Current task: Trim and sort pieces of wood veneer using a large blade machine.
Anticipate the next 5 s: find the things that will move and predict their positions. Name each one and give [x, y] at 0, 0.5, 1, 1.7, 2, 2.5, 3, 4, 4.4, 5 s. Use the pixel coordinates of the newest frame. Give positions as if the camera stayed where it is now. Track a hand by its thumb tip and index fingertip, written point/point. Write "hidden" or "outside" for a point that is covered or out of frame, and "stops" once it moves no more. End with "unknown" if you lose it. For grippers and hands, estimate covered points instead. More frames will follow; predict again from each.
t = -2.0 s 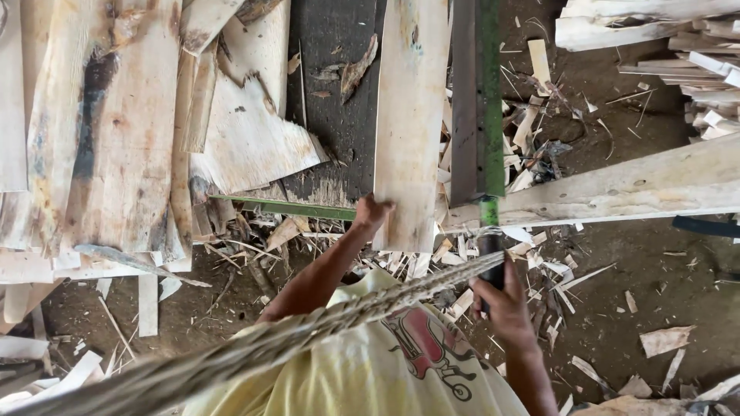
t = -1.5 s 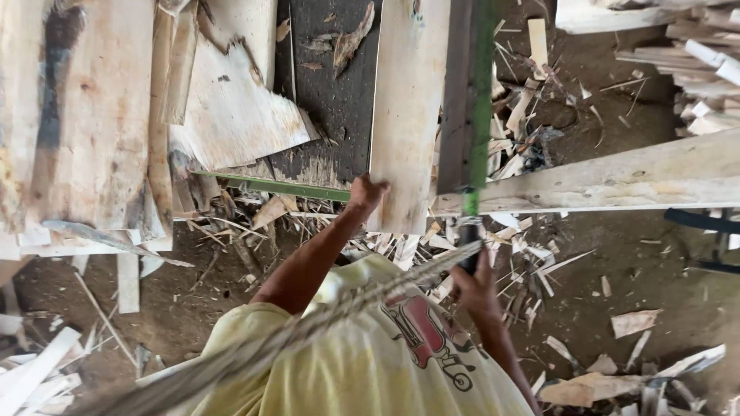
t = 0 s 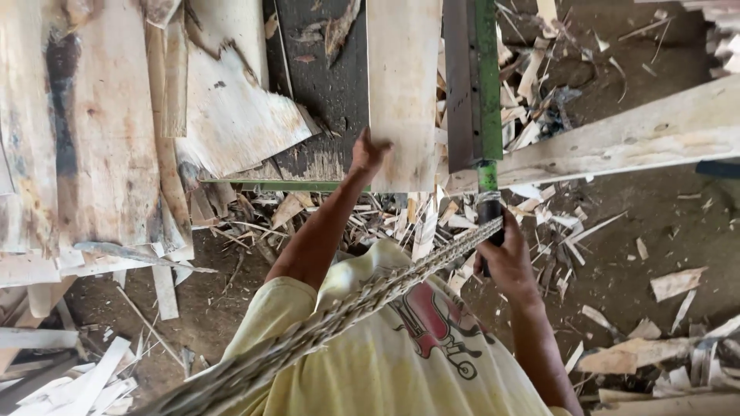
long pale veneer piece with brown stains: [402, 81] [410, 67] [399, 89] [404, 86] [404, 86] [406, 85] [404, 84] [377, 87] [381, 63] [405, 51]
green cutter blade arm with black handle: [476, 87] [468, 77] [483, 61] [461, 78] [470, 73] [472, 76] [467, 87] [469, 79] [478, 61] [483, 54]
left hand: [392, 145]/[381, 132] [396, 138]/[382, 118] [389, 186]/[362, 166] [394, 172]/[376, 153] [392, 168]/[372, 149] [389, 157]/[371, 137] [392, 139]/[378, 123] [387, 181]/[354, 145] [405, 186]/[388, 147] [369, 167]/[363, 140]
right hand: [476, 236]/[485, 212] [468, 239]/[480, 216] [491, 235]/[494, 212] [466, 242]/[476, 212] [473, 240]/[479, 214] [474, 232]/[481, 205] [471, 233]/[481, 206] [464, 233]/[472, 215] [465, 235]/[476, 217] [467, 239]/[480, 218]

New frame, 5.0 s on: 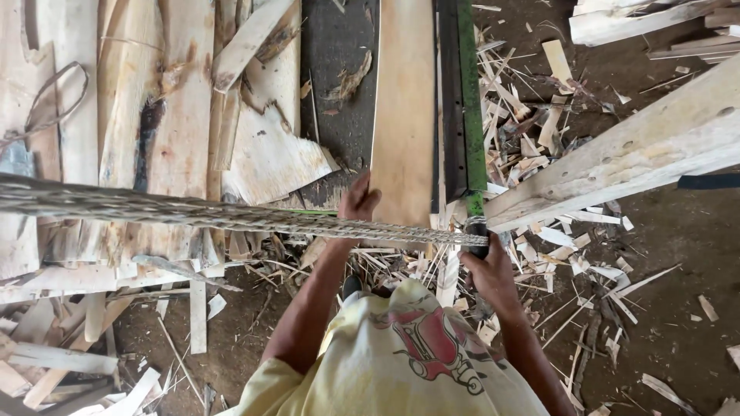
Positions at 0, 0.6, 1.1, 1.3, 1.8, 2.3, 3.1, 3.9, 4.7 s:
long pale veneer piece with brown stains: [405, 104] [387, 131] [413, 147] [411, 150] [428, 146] [440, 138] [435, 159] [428, 148] [431, 141]
green cutter blade arm with black handle: [462, 102] [464, 106] [464, 107] [462, 105] [466, 104] [469, 105] [464, 133] [454, 126] [463, 133]
left hand: [377, 194]/[373, 173] [382, 235]/[379, 221] [394, 270]/[383, 236] [392, 281]/[383, 242] [413, 258]/[407, 231] [426, 240]/[420, 217] [430, 252]/[419, 218] [426, 233]/[412, 200] [421, 184]/[414, 156]
right hand: [461, 255]/[475, 239] [462, 256]/[475, 239] [466, 255]/[478, 236] [467, 255]/[478, 233] [475, 250]/[482, 230] [478, 252]/[485, 228] [466, 262]/[475, 241] [467, 254]/[480, 237] [472, 251]/[485, 235]

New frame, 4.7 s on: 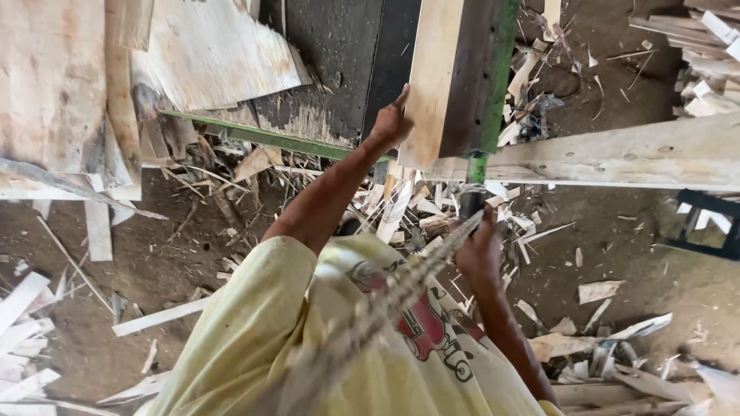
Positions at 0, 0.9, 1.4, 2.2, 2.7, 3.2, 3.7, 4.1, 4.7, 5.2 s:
long pale veneer piece with brown stains: [432, 72] [411, 38] [429, 61] [416, 66] [397, 65] [289, 76] [301, 76] [228, 82] [172, 54] [188, 30]
green cutter blade arm with black handle: [484, 81] [509, 67] [505, 81] [502, 83] [509, 85] [502, 86] [517, 84] [513, 72] [503, 82] [488, 86]
left hand: [407, 123]/[406, 84] [380, 132]/[382, 112] [404, 210]/[400, 175] [387, 200]/[383, 190] [331, 192]/[323, 181] [292, 131]/[293, 131] [260, 144]/[272, 145] [182, 145]/[186, 133] [174, 61]/[165, 66] [190, 30]/[179, 31]
right hand: [455, 223]/[470, 207] [453, 235]/[466, 222] [457, 236]/[469, 221] [458, 233]/[468, 220] [464, 232]/[477, 218] [464, 242]/[474, 222] [476, 240]/[481, 226] [492, 227]/[463, 206] [465, 240]/[478, 206] [457, 247]/[476, 214]

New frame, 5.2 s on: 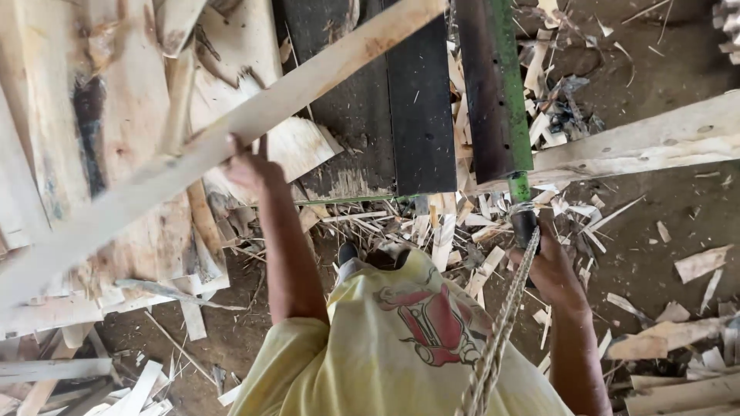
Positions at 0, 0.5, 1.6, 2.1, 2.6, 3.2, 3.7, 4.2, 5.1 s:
long pale veneer piece with brown stains: [225, 136] [206, 99] [240, 99] [224, 117] [291, 71] [360, 85] [394, 75] [415, 76] [439, 63]
green cutter blade arm with black handle: [495, 92] [492, 103] [540, 107] [476, 110] [504, 62] [524, 67] [529, 74] [537, 78] [512, 84]
left hand: [227, 136]/[219, 138] [178, 97]/[158, 98] [283, 103]/[267, 105] [283, 117]/[262, 122] [328, 125]/[316, 114] [371, 162]/[373, 161] [404, 162]/[408, 165] [415, 244]/[416, 243] [438, 163]/[424, 129]
right hand: [511, 253]/[521, 216] [500, 248]/[515, 220] [549, 247]/[558, 214] [483, 236]/[492, 217] [511, 235]/[516, 217] [516, 229]/[523, 213] [517, 232]/[524, 217] [515, 238]/[527, 211] [505, 235]/[517, 207]

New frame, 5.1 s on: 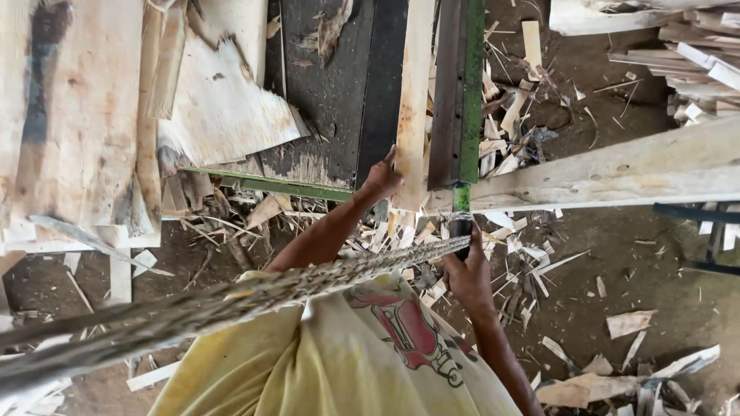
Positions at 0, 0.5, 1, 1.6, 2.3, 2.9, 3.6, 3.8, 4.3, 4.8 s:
long pale veneer piece with brown stains: [415, 87] [419, 95] [411, 103] [414, 123] [415, 116] [401, 139] [369, 98] [361, 75] [322, 50] [283, 57]
green cutter blade arm with black handle: [460, 95] [436, 100] [421, 115] [431, 129] [483, 139] [428, 31] stops
left hand: [400, 179]/[393, 145] [397, 173]/[394, 143] [394, 159]/[390, 130] [402, 164]/[396, 132] [402, 174]/[399, 157] [385, 228]/[391, 225] [377, 204]/[373, 200] [369, 204]/[366, 200] [300, 124]/[304, 127] [244, 161]/[250, 162]
right hand: [445, 250]/[461, 226] [432, 250]/[448, 225] [432, 248]/[450, 220] [428, 257]/[443, 237] [438, 254]/[459, 228] [408, 216]/[403, 217] [430, 260]/[428, 262] [417, 253]/[419, 248] [321, 203]/[316, 198] [332, 108]/[328, 102]

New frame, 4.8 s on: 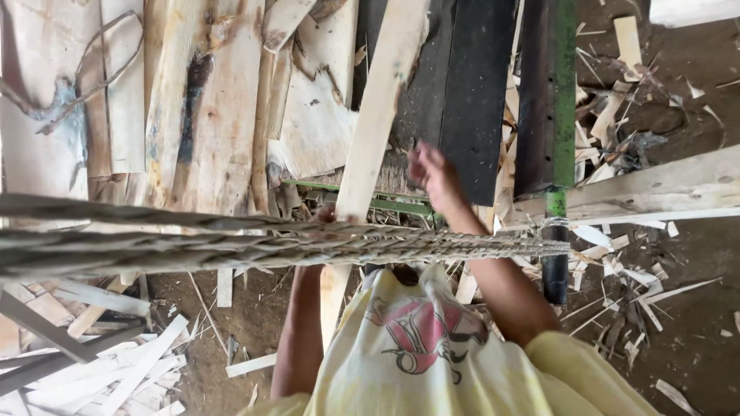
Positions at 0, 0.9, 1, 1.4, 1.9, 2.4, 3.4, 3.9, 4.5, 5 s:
long pale veneer piece with brown stains: [377, 110] [426, 134] [421, 122] [344, 89] [297, 102] [290, 125] [236, 33] stops
tan rectangular veneer strip: hidden hidden hidden hidden hidden hidden [511, 212] [545, 202] [618, 87] [624, 41]
small thin veneer sliver: hidden [545, 73] [498, 110] [403, 144] hidden hidden hidden hidden hidden hidden
left hand: [341, 198]/[345, 199] [358, 243]/[357, 239] [360, 235]/[358, 233] [327, 153]/[318, 145] [317, 166]/[310, 160] [371, 219]/[365, 214] [392, 237]/[386, 217] [407, 226]/[403, 209] [451, 191]/[451, 176] [569, 125]/[560, 105]
right hand: [420, 154]/[415, 147] [457, 106]/[447, 114] [447, 119]/[435, 127] [388, 211]/[393, 190] [406, 260]/[405, 260] [398, 252]/[400, 244] [515, 218]/[514, 215] [553, 215]/[549, 210] [605, 177]/[611, 163] [582, 173]/[585, 155]

